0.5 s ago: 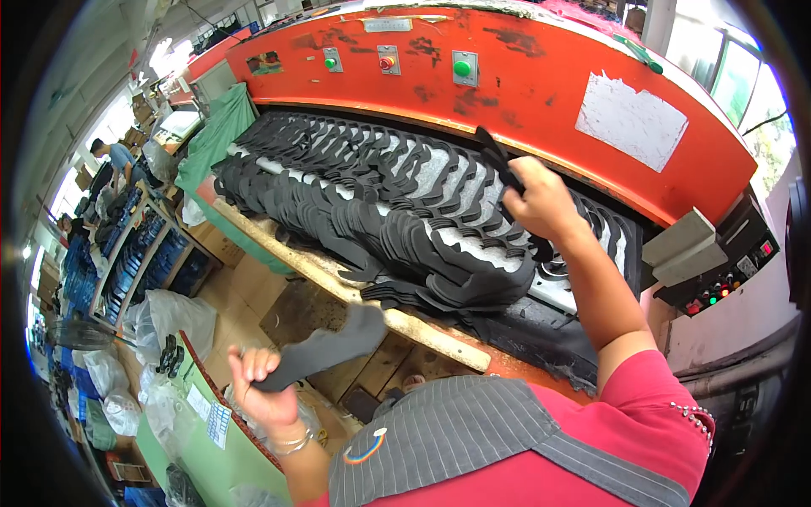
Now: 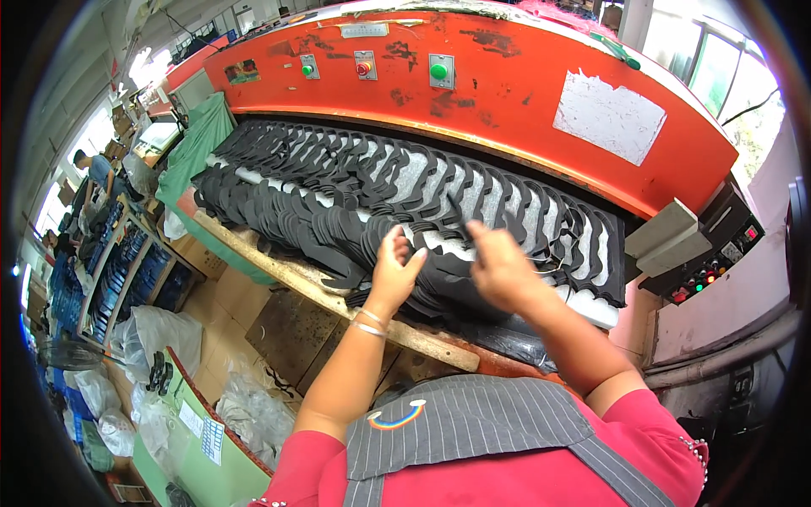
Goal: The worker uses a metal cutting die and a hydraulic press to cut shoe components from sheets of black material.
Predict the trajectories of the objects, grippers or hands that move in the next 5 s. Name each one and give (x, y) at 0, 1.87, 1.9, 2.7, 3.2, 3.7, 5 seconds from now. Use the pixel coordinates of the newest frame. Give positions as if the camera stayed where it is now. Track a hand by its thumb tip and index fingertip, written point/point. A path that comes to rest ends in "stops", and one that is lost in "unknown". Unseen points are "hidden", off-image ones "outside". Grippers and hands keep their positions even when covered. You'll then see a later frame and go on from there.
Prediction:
stack of black cut shoe components: (456, 286) (453, 287) (449, 286) (389, 249) (424, 275) (432, 173) (370, 260)
left hand: (420, 251)/(405, 230) (425, 313)/(402, 311) (428, 311)/(407, 309) (352, 221)/(337, 220) (400, 268)/(408, 246) (447, 266)/(408, 150) (354, 262)/(351, 275)
right hand: (474, 265)/(471, 224) (461, 315)/(466, 264) (456, 318)/(463, 269) (389, 265)/(416, 227) (439, 325)/(454, 256) (461, 258)/(458, 177) (363, 265)/(375, 263)

